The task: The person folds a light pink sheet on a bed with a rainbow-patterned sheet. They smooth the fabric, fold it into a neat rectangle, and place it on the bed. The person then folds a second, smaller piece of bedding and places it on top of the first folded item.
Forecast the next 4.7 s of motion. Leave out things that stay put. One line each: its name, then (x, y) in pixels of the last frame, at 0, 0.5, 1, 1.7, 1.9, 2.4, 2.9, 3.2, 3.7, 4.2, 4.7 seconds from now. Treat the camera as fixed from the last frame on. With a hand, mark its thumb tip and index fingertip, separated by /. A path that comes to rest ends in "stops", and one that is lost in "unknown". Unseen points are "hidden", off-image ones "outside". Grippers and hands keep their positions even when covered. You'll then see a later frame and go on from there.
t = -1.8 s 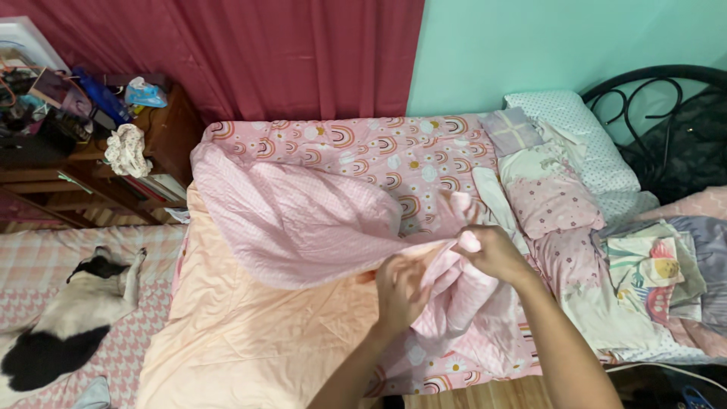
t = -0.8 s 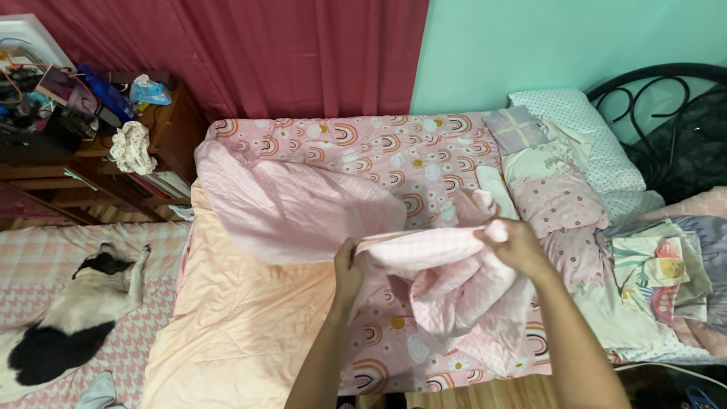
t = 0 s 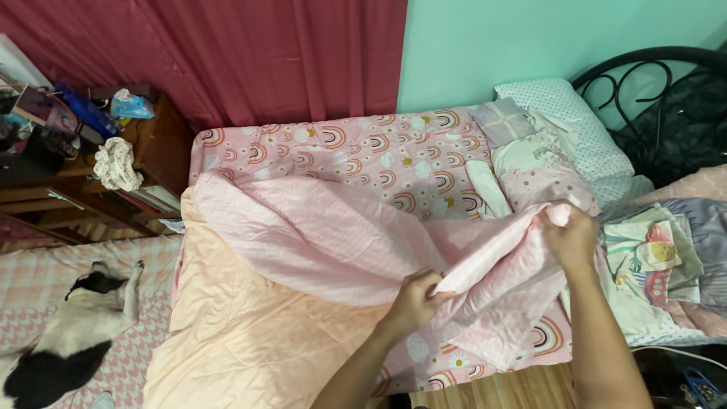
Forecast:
light pink sheet with peach underside: (363, 261) (352, 256) (340, 260) (333, 259) (333, 260) (335, 261) (352, 251) (362, 261) (343, 268) (336, 274) (318, 278)
left hand: (454, 295)/(442, 288) (412, 258)/(412, 251) (435, 281)/(437, 272) (381, 290)/(374, 271) (378, 287)/(388, 276) (395, 310)/(389, 290) (367, 285)/(363, 279) (421, 292)/(420, 283) (409, 266)/(401, 263) (399, 254)/(394, 250) (403, 272)/(405, 259)
right hand: (540, 213)/(547, 209) (532, 238)/(552, 197) (436, 295)/(431, 272) (454, 264)/(459, 253) (453, 258)/(460, 249) (464, 237)/(467, 230) (507, 223)/(515, 215) (564, 209)/(577, 218) (532, 228)/(548, 230) (470, 256)/(462, 225) (423, 266)/(416, 252)

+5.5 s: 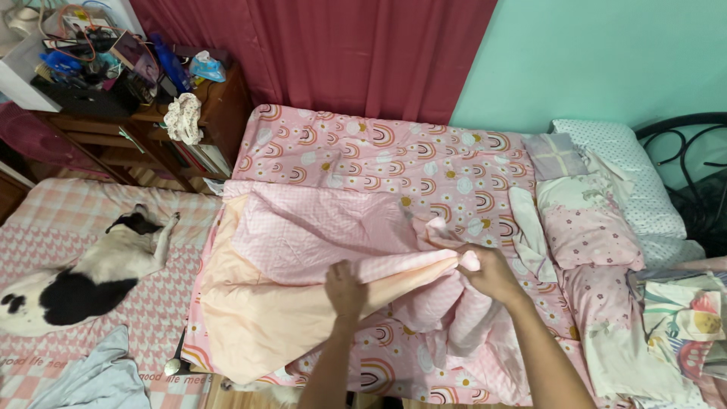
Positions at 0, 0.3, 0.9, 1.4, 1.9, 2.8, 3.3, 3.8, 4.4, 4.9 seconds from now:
light pink sheet with peach underside: (369, 267) (362, 275) (361, 264) (369, 261) (380, 249) (452, 291) (390, 278) (378, 274) (403, 278) (395, 271)
left hand: (358, 282)/(354, 262) (302, 266)/(302, 259) (359, 315)/(378, 304) (368, 298)/(363, 283) (338, 271)/(339, 264) (450, 253)/(452, 248) (444, 250)/(447, 245) (445, 268)/(446, 263) (398, 271)/(386, 265) (370, 275)/(368, 271)
right hand: (459, 266)/(455, 255) (467, 261)/(464, 248) (476, 235)/(480, 229) (475, 238)/(479, 234) (502, 235)/(509, 232) (546, 266)/(567, 254) (473, 279)/(487, 239) (439, 278)/(438, 252) (449, 245)/(452, 235) (451, 236)/(455, 229)

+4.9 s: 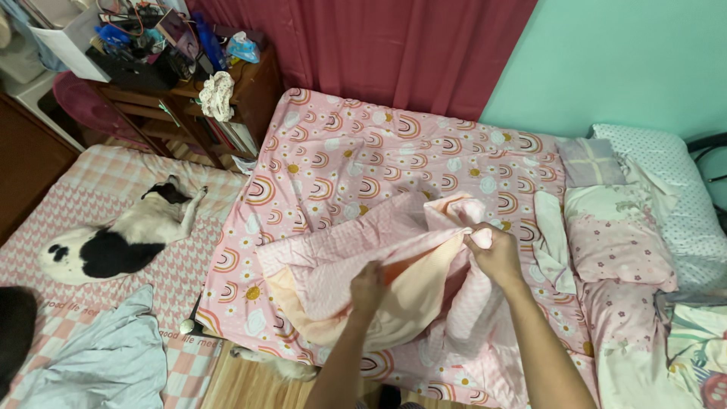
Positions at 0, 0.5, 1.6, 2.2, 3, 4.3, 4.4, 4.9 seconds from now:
light pink sheet with peach underside: (403, 267) (404, 265) (398, 263) (390, 257) (369, 266) (362, 268) stops
left hand: (379, 268)/(377, 264) (421, 304)/(417, 285) (363, 287)/(361, 273) (315, 266)/(315, 250) (360, 280)/(361, 272) (311, 260)/(309, 251) (294, 243)/(292, 239) (394, 342)/(399, 330)
right hand: (464, 239)/(469, 231) (466, 221)/(473, 217) (453, 224)/(461, 223) (449, 232)/(460, 221) (430, 253)/(426, 237) (429, 237)/(427, 228) (427, 235)/(427, 226) (428, 225)/(431, 224)

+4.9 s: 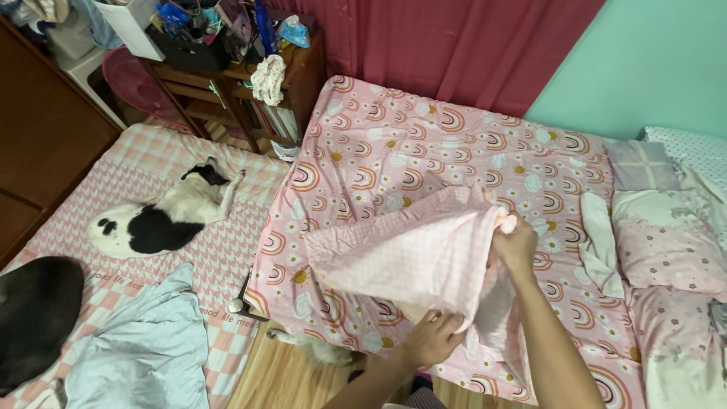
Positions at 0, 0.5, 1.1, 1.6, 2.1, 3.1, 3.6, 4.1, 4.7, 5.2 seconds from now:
light pink sheet with peach underside: (426, 261) (434, 252) (465, 254) (466, 258) (461, 246) (455, 266) (429, 264) (431, 256) (458, 283) (458, 278)
left hand: (461, 338)/(467, 327) (454, 314)/(457, 305) (397, 241)/(390, 231) (417, 234)/(411, 222) (474, 269)/(476, 251) (414, 254)/(420, 248) (498, 307)/(472, 272) (463, 287)/(462, 266) (392, 280)/(397, 276) (358, 252)/(362, 244)
right hand: (498, 224)/(501, 223) (500, 223)/(499, 220) (513, 233)/(511, 218) (508, 267)/(518, 235) (465, 283)/(484, 250) (531, 259)/(526, 269) (518, 279)/(491, 273) (484, 289)/(479, 266) (528, 266)/(542, 251) (587, 268)/(594, 261)

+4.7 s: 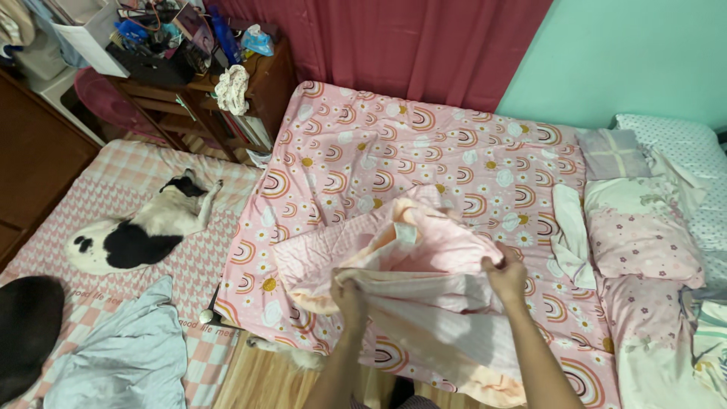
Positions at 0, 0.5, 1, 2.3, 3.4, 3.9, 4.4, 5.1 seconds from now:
light pink sheet with peach underside: (415, 278) (407, 274) (382, 263) (358, 256) (370, 265) (380, 280) (390, 292) (375, 286)
left hand: (349, 279)/(353, 275) (301, 253)/(304, 245) (274, 198)/(280, 200) (282, 184)/(289, 183) (265, 162)/(268, 175) (336, 219)/(331, 190) (407, 262)/(406, 245) (343, 240)/(344, 223)
right hand: (485, 258)/(498, 243) (539, 257)/(545, 250) (537, 264)/(551, 258) (406, 296)/(404, 279) (482, 256)/(484, 257) (465, 253)/(462, 241) (411, 272)/(426, 244) (463, 292)/(486, 289)

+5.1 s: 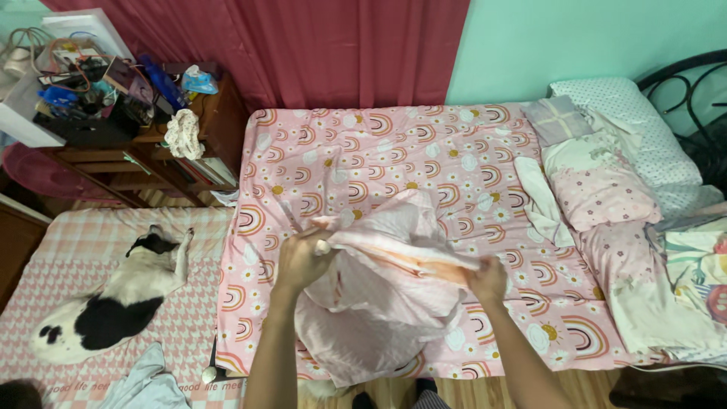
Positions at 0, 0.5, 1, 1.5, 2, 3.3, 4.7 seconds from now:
light pink sheet with peach underside: (381, 284) (371, 285) (363, 281) (381, 273) (362, 284) (378, 262) (385, 266)
left hand: (340, 247)/(337, 230) (316, 245)/(310, 228) (282, 246)/(277, 230) (282, 242)/(273, 226) (284, 238)/(274, 225) (260, 244)/(252, 241) (263, 267)/(270, 249)
right hand: (464, 268)/(483, 258) (464, 282)/(486, 264) (472, 248)/(466, 240) (521, 218)/(533, 212) (476, 311)/(498, 312) (556, 224)/(567, 217) (518, 268)/(510, 248)

